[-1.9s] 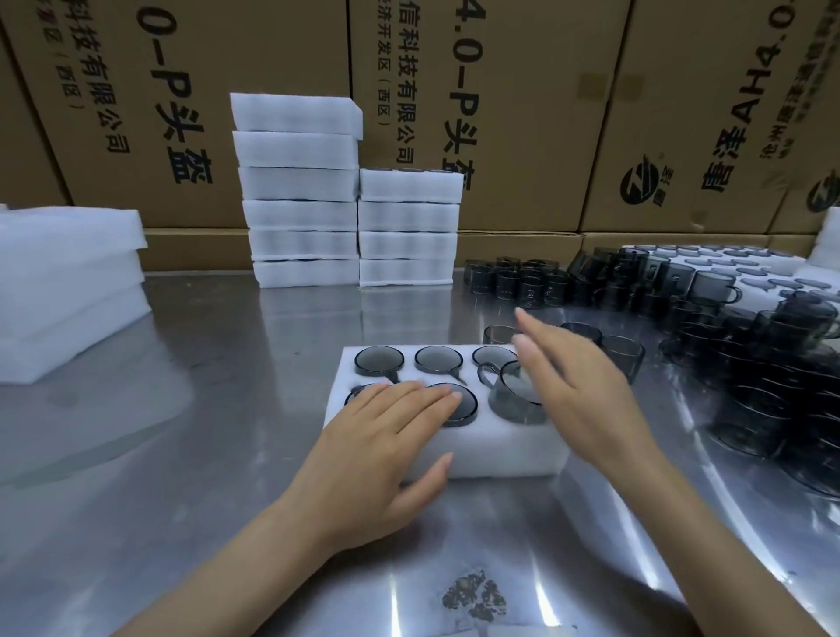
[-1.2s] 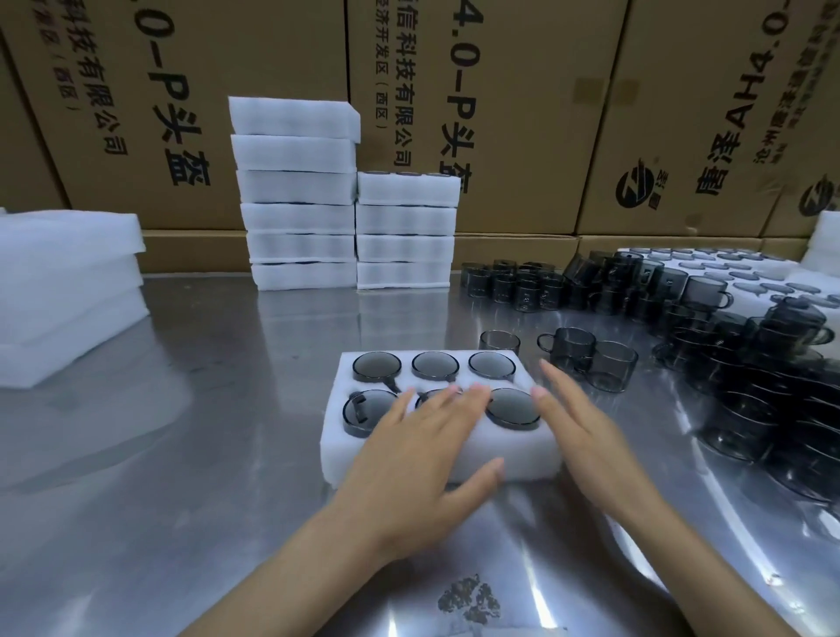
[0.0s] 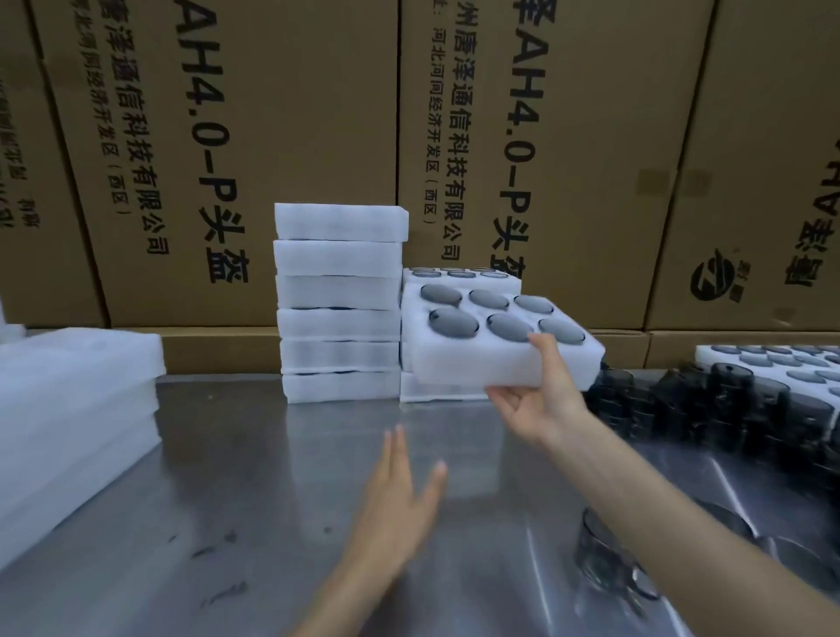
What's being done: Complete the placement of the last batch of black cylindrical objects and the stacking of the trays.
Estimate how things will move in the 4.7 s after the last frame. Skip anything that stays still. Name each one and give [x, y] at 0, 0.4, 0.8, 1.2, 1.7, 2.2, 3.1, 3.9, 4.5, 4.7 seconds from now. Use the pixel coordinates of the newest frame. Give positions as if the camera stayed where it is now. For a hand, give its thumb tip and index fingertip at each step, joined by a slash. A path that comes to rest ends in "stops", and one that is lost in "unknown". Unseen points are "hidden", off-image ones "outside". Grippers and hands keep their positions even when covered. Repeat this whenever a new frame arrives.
white foam tray: [499, 339] [488, 253] [462, 252] [460, 262] stops
white foam tray: [66, 374] [66, 374] [66, 374] [66, 374] [66, 374] [66, 374] [131, 341] outside outside outside
smoky black glass mug: [562, 331] [526, 240] hidden hidden hidden hidden hidden hidden hidden hidden
smoky black glass mug: [608, 552] [608, 552] [608, 552] [608, 552] [608, 552] [608, 552] [608, 552] [620, 553] [551, 506] [537, 557]
left hand: [440, 452]/[392, 412] [422, 486]/[416, 490] unknown
right hand: [515, 329]/[499, 349] [492, 236]/[494, 261] [464, 236]/[467, 259] [475, 240]/[475, 282] [449, 363]/[433, 381] [440, 508]/[426, 548] [455, 564]/[439, 616] [610, 561]/[606, 555] [518, 476]/[551, 455] [490, 508]/[536, 519]

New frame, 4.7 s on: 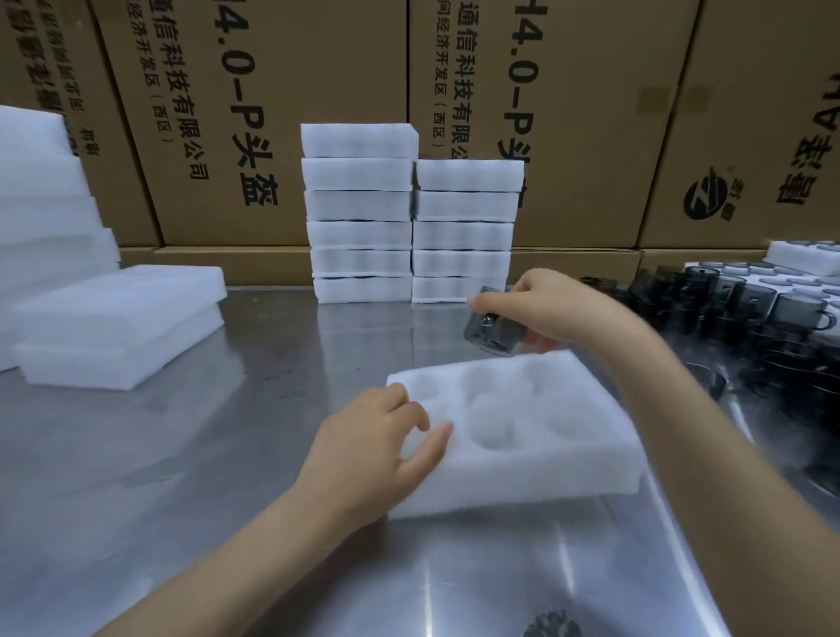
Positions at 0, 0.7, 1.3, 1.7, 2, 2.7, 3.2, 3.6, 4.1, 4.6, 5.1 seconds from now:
smoky black glass mug: [495, 323] [420, 373] [418, 383] [435, 384] stops
smoky black glass mug: [646, 370] [646, 370] [646, 370] [646, 370] [637, 368] [498, 344] [487, 380] stops
smoky black glass mug: [706, 382] [706, 382] [706, 382] [706, 382] [706, 382] [706, 382] [706, 382] [706, 382] [690, 390] [553, 344] [553, 369]
left hand: [448, 424]/[430, 427] [372, 371]/[400, 394] [405, 398]/[430, 371] [400, 378]/[423, 357] [431, 358]/[454, 365] [446, 375]/[466, 377] [461, 367]/[470, 340] [470, 388]/[486, 371] [452, 381]/[464, 352] stops
right hand: [466, 298]/[501, 320] [387, 363]/[420, 351] [435, 392]/[420, 365] [461, 353]/[455, 336] [618, 350]/[626, 346] [492, 346]/[490, 353] [499, 355]/[482, 339] [501, 384]/[481, 362] [664, 372]/[678, 376] [557, 350]/[548, 340] [553, 368]/[541, 363]

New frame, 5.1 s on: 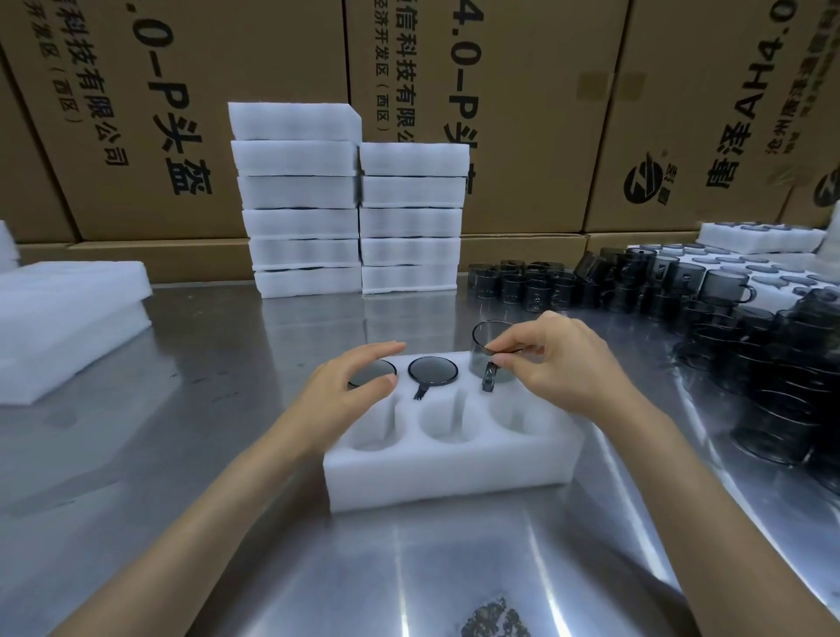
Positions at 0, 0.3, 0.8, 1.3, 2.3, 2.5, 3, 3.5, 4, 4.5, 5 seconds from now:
smoky black glass mug: hidden hidden hidden hidden [618, 366] [576, 340] [393, 363] [368, 406] [367, 409] [364, 418] [375, 431]
left hand: [394, 374]/[408, 342] [450, 355]/[464, 316] [466, 383]/[478, 350] [398, 363]/[418, 366] [366, 374]/[394, 376] [343, 375]/[371, 376] [392, 420]/[382, 355] [381, 445]/[391, 389] [373, 455]/[395, 379] [353, 497]/[366, 382] [378, 524]/[383, 412]
right hand: [495, 351]/[483, 347] [528, 330]/[494, 291] [498, 372]/[476, 350] [645, 380]/[687, 355] [597, 376]/[609, 354] [587, 340]/[581, 321] [359, 387]/[381, 387] [340, 420]/[361, 347] [340, 423]/[363, 355] [371, 428]/[359, 361] [387, 437]/[367, 388]

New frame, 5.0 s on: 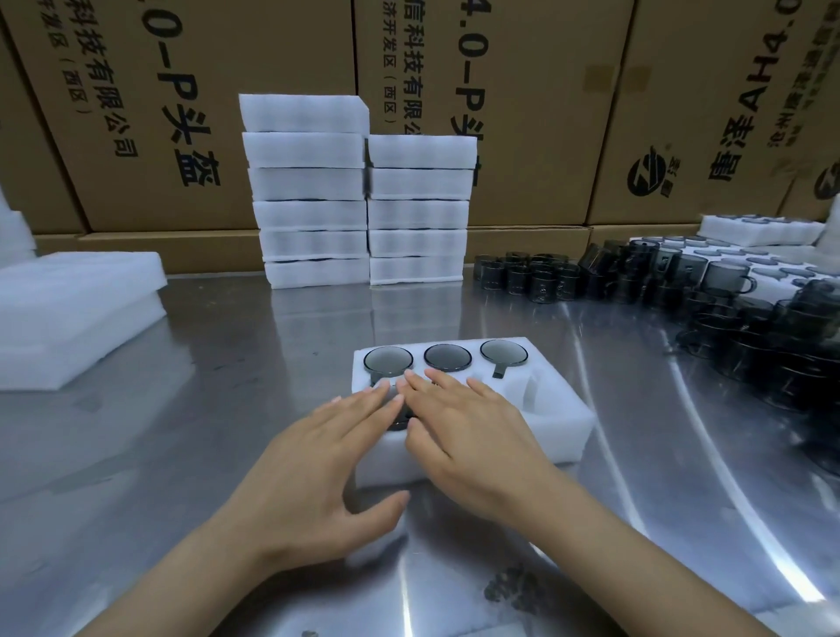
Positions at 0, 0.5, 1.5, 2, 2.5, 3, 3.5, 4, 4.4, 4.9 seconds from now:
smoky black glass mug: hidden hidden hidden hidden [571, 353] [557, 366] [561, 365] [494, 350] [473, 390] [470, 390]
smoky black glass mug: hidden hidden hidden hidden [581, 322] [628, 366] [627, 370] stops
left hand: [406, 496]/[406, 394] [378, 448]/[383, 371] [399, 436]/[406, 374] [393, 441]/[406, 384] [390, 440]/[403, 383] [392, 437]/[403, 384] [395, 446]/[403, 386] [395, 444]/[402, 383] [395, 445]/[400, 384] [428, 437]/[429, 353]
right hand: [410, 418]/[388, 373] [574, 320]/[580, 295] [730, 335]/[752, 322] [732, 334]/[737, 330] [560, 357]/[565, 353] [618, 356]/[617, 344] [561, 381]/[555, 359] [476, 363]/[482, 334] [450, 405]/[447, 343] [467, 385]/[468, 319]

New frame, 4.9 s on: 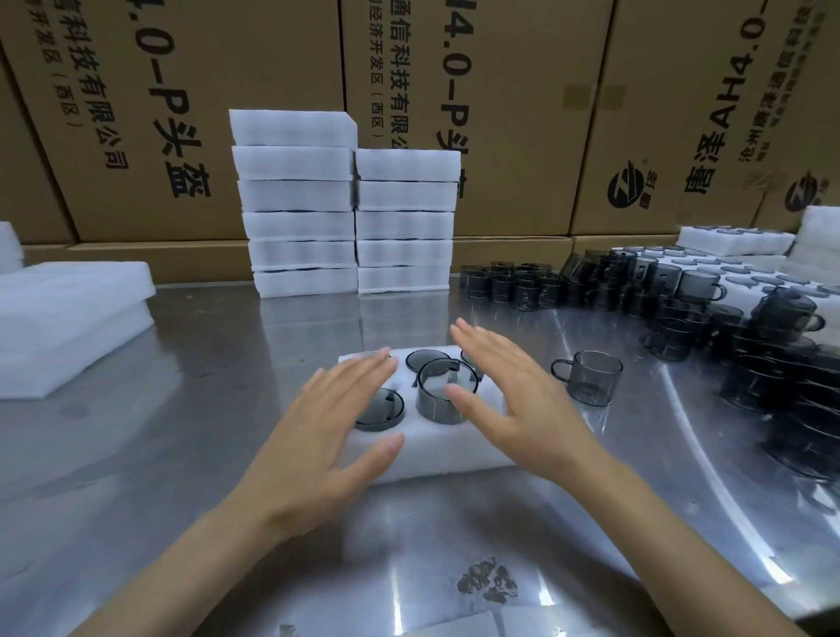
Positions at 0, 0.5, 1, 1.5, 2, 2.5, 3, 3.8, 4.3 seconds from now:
smoky black glass mug: [445, 391] [446, 391] [442, 409] [448, 403] stops
smoky black glass mug: [595, 378] [595, 378] [595, 378] [584, 376] [584, 342] [515, 386] [514, 384] [505, 402] [509, 396]
left hand: [402, 435]/[405, 357] [445, 453]/[444, 364] [449, 463]/[443, 394] [430, 445]/[435, 401] [429, 444]/[435, 408] [430, 443]/[436, 407] [444, 441]/[447, 399] [521, 462]/[514, 384] [396, 391]/[367, 383]
right hand: [442, 387]/[443, 324] [435, 397]/[443, 336] [441, 406]/[425, 372] [586, 383]/[603, 341] [546, 337]/[585, 303] [478, 394]/[485, 340] [462, 397]/[491, 364] [508, 392]/[487, 358] [533, 388]/[517, 404]

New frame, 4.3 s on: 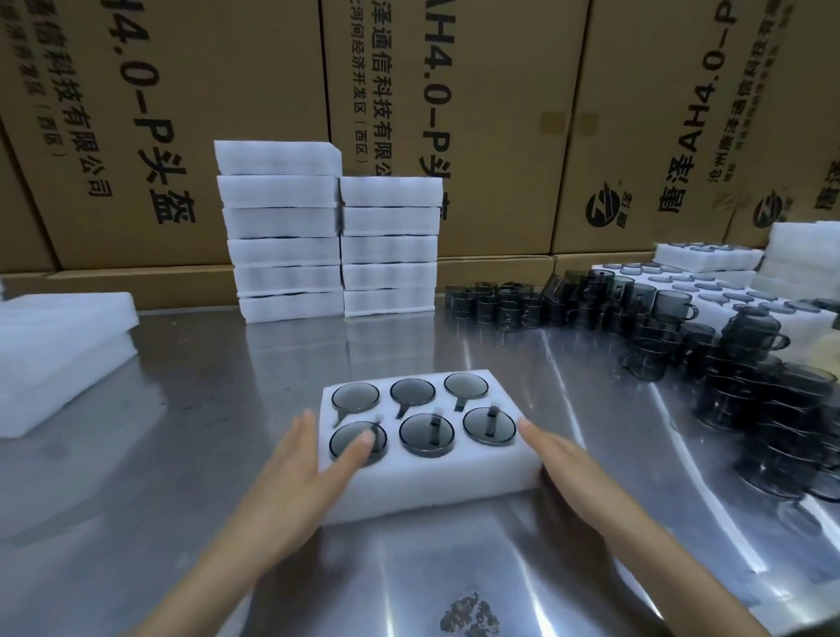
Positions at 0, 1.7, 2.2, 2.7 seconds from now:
white foam tray: [427, 444] hidden hidden [400, 160]

